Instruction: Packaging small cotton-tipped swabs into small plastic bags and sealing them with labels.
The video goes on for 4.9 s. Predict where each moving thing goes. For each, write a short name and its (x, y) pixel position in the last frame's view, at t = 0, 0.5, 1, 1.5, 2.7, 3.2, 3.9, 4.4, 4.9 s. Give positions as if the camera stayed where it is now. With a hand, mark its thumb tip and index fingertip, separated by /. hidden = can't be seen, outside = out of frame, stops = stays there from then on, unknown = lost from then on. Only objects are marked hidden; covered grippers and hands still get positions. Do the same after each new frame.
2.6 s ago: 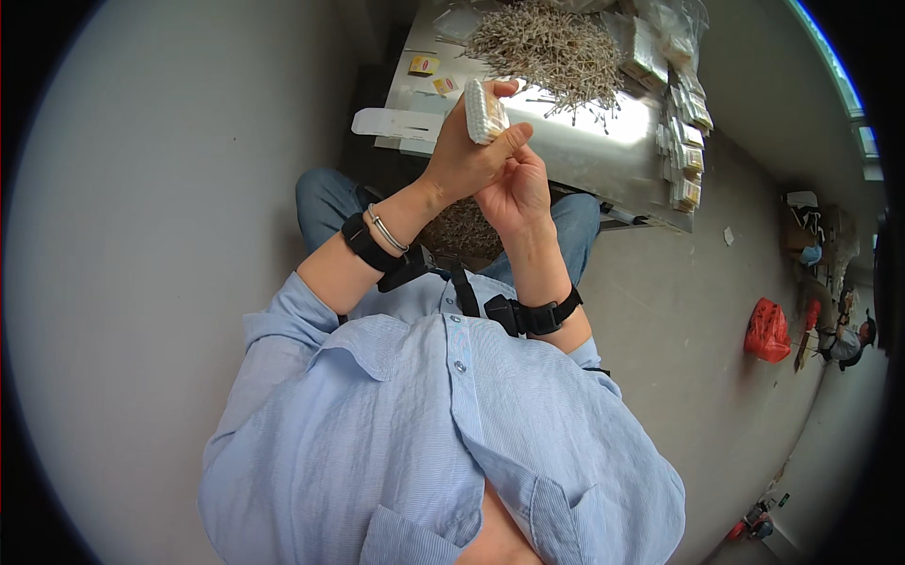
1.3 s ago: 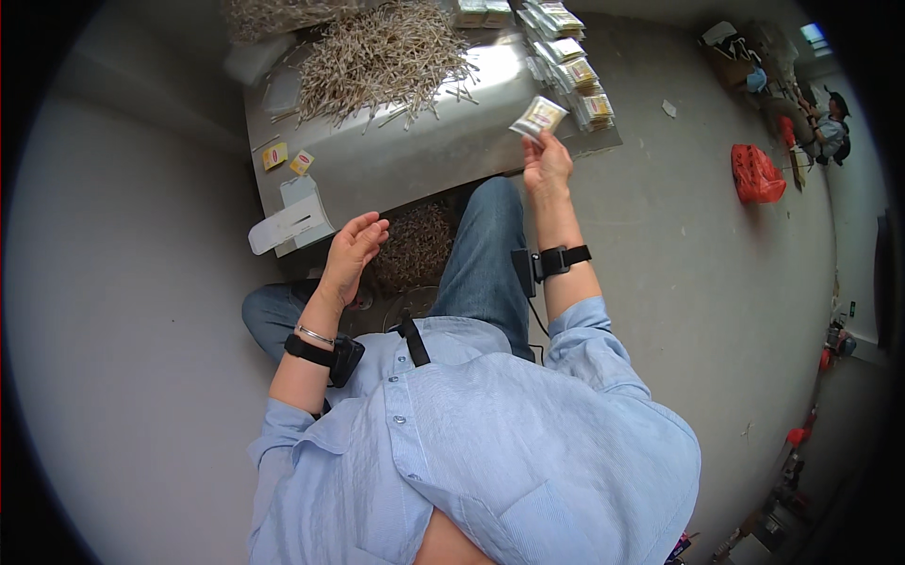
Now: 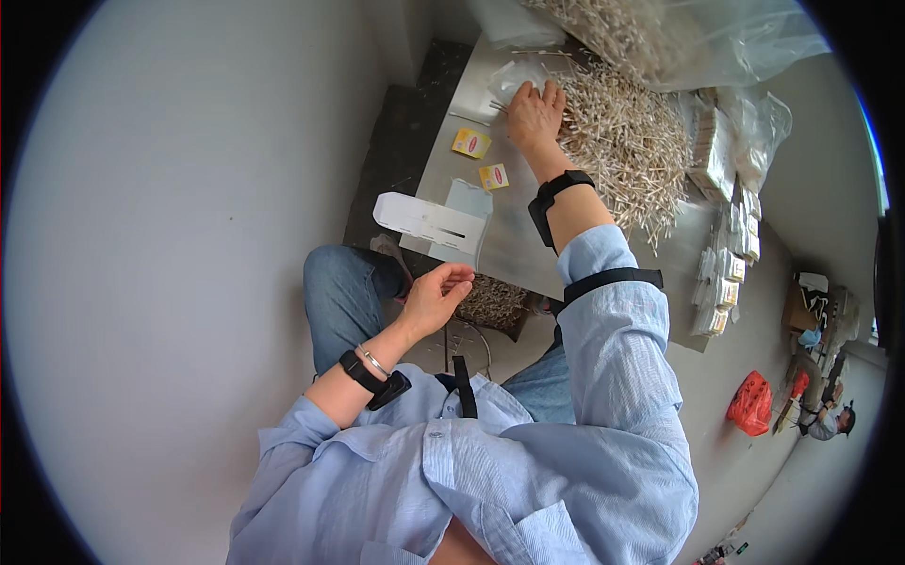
small clear plastic bag: (515, 82) (453, 143) (367, 255) (352, 255) (367, 233) (363, 210) (357, 189) (352, 204) (354, 200)
left hand: (465, 285)/(468, 272) (445, 223)/(439, 204) (356, 227)/(373, 218) (387, 263)/(370, 253) (368, 243)/(363, 238) (372, 230)/(361, 225) (379, 204)/(377, 203) (388, 218)/(384, 217) (375, 219)/(377, 217)
right hand: (518, 101)/(526, 92) (477, 163)/(479, 160) (419, 240)/(416, 233) (381, 238)/(386, 243) (384, 247)/(392, 230) (388, 224)/(389, 207) (388, 180)/(386, 177) (394, 186)/(390, 187) (396, 185)/(392, 185)

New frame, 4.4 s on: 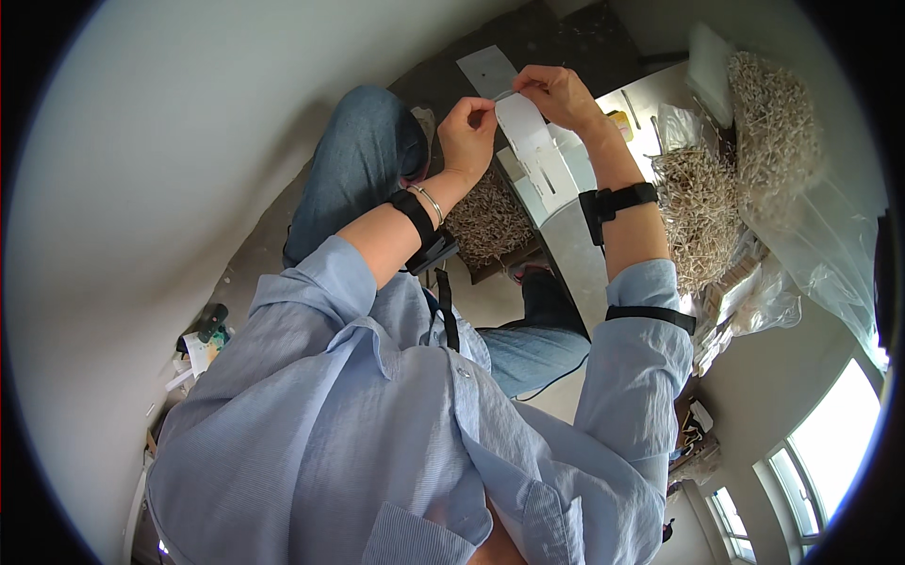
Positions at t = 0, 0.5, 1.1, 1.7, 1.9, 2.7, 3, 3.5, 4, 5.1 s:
bunch of cotton swabs: hidden hidden hidden hidden hidden hidden (635, 239) (625, 194) (604, 194) (578, 180)
left hand: (492, 111)/(490, 107) (484, 103)/(483, 101) (503, 104)/(510, 108) (502, 104)/(505, 99) (507, 116)/(509, 110) (535, 149)/(548, 108) (553, 186)/(586, 166) (554, 188)/(585, 162) (582, 183)/(605, 168) (556, 199)/(580, 168)
right hand: (525, 91)/(519, 89) (535, 96)/(530, 91) (527, 97)/(536, 73) (526, 96)/(541, 71) (523, 103)/(536, 76) (631, 233)/(664, 261) (624, 228)/(649, 246) (605, 209)/(641, 208) (599, 215)/(613, 212) (572, 211)/(582, 196)

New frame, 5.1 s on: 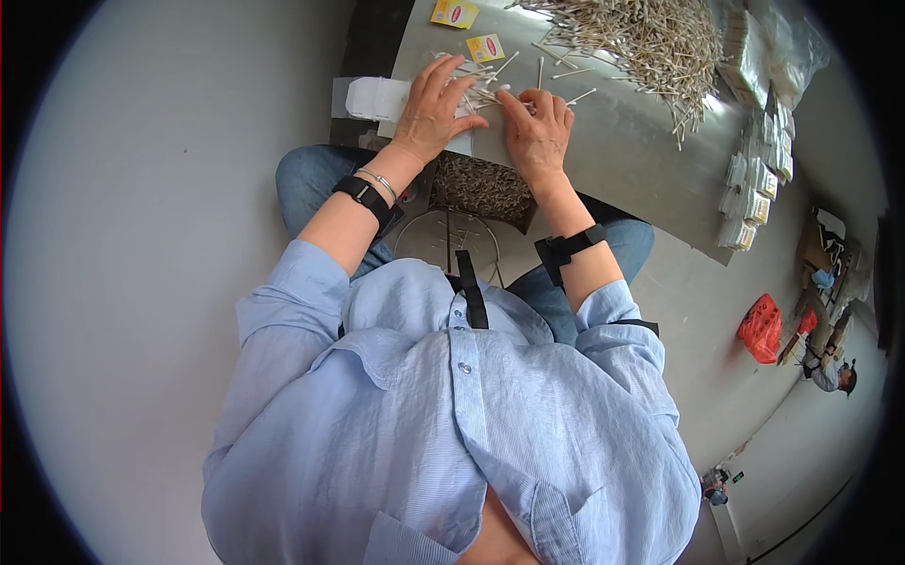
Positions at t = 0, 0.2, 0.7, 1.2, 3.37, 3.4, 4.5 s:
left hand: (483, 119)/(471, 78) (467, 131)/(468, 100) (477, 120)/(466, 83) (478, 118)/(463, 67) (458, 116)/(451, 88) (458, 116)/(451, 86) (467, 116)/(461, 83)
right hand: (510, 115)/(501, 96) (508, 118)/(497, 99) (502, 97)/(498, 86) (526, 95)/(514, 76) (485, 116)/(487, 111) (483, 115)/(484, 109) (527, 111)/(530, 104)

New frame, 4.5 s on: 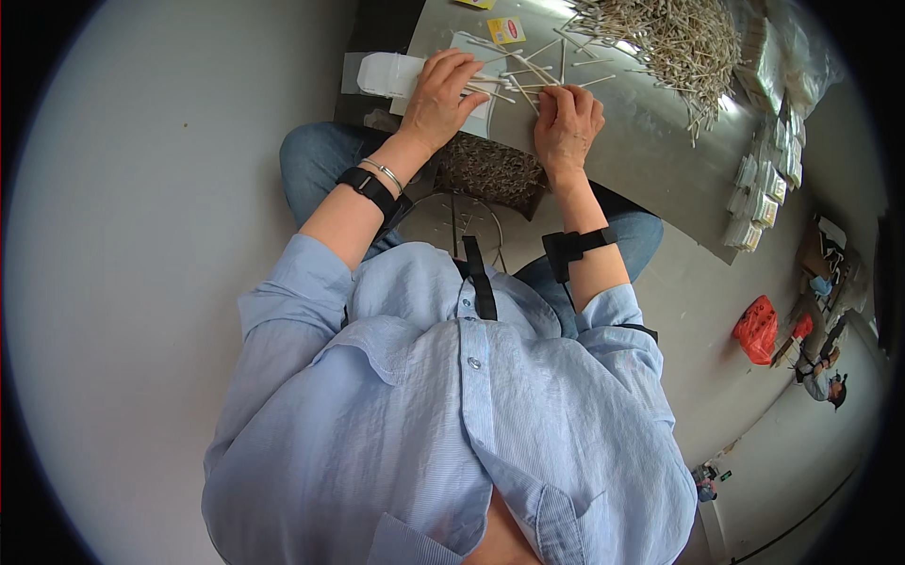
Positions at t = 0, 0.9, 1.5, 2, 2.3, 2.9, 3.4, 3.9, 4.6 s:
bunch of cotton swabs: (495, 83) (475, 81) (480, 84) (487, 83) (491, 83) (490, 85) stops
left hand: (484, 98)/(479, 65) (465, 96)/(463, 70) (474, 96)/(473, 77) (475, 95)/(476, 68) (475, 93)/(479, 76) (473, 93)/(475, 80) (471, 94)/(473, 83) (480, 96)/(484, 72) (485, 104)/(487, 77)
right hand: (545, 97)/(549, 90) (489, 91)/(491, 79) (508, 65)/(510, 53) (518, 88)/(517, 75) (553, 99)/(555, 90) (586, 75)/(588, 66) (537, 67)/(537, 60) (510, 144)/(509, 136) (596, 95)/(602, 82)

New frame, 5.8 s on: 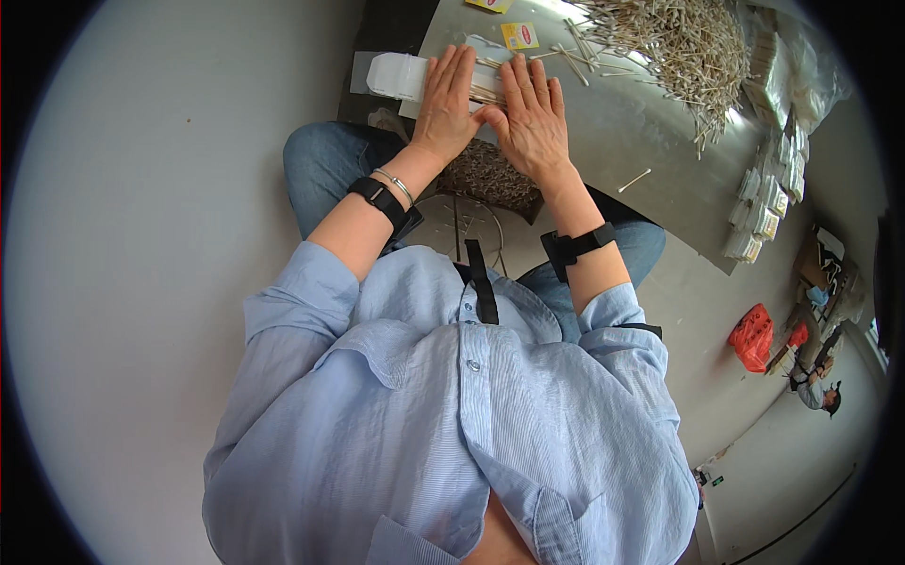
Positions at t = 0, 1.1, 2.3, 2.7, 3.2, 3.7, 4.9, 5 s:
bunch of cotton swabs: (486, 82) (498, 91) (471, 84) (465, 82) (465, 81) (478, 87) (464, 78) (461, 79)
left hand: (495, 108)/(471, 51) (503, 113)/(490, 65) (450, 74)/(456, 41) (443, 73)/(451, 40) (452, 77)/(458, 42) (460, 75)/(461, 39) (443, 58)/(460, 30) (435, 56)/(456, 28)

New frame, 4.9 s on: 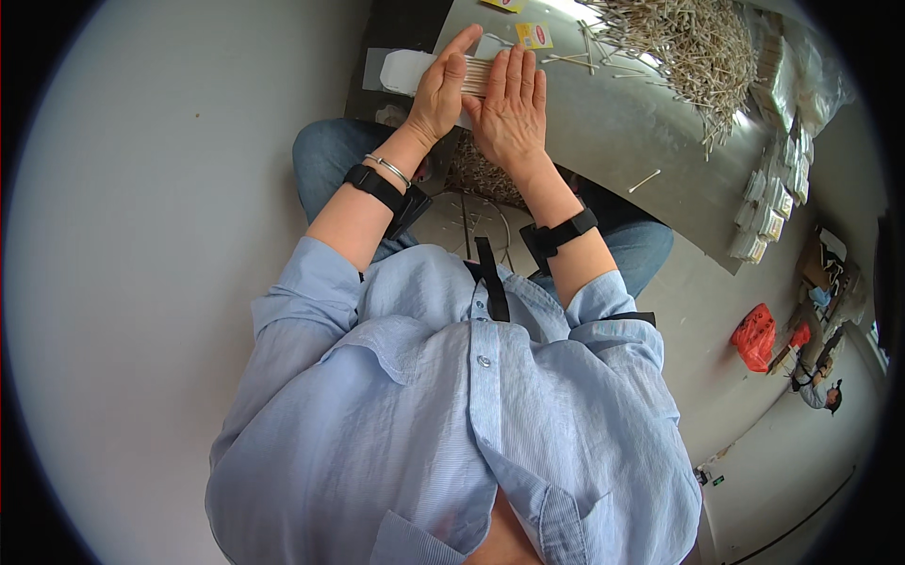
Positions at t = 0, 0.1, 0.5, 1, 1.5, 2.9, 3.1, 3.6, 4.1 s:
left hand: (457, 56)/(472, 28) (449, 53)/(469, 26) (446, 52)/(471, 27) (456, 59)/(477, 33) (457, 60)/(477, 36) (452, 51)/(470, 32) (459, 58)/(472, 34) (460, 125)/(473, 96) (462, 131)/(478, 100)
right hand: (460, 99)/(503, 53) (457, 103)/(500, 54) (448, 109)/(490, 56) (449, 118)/(487, 69) (466, 107)/(513, 63) (453, 114)/(499, 65) unknown

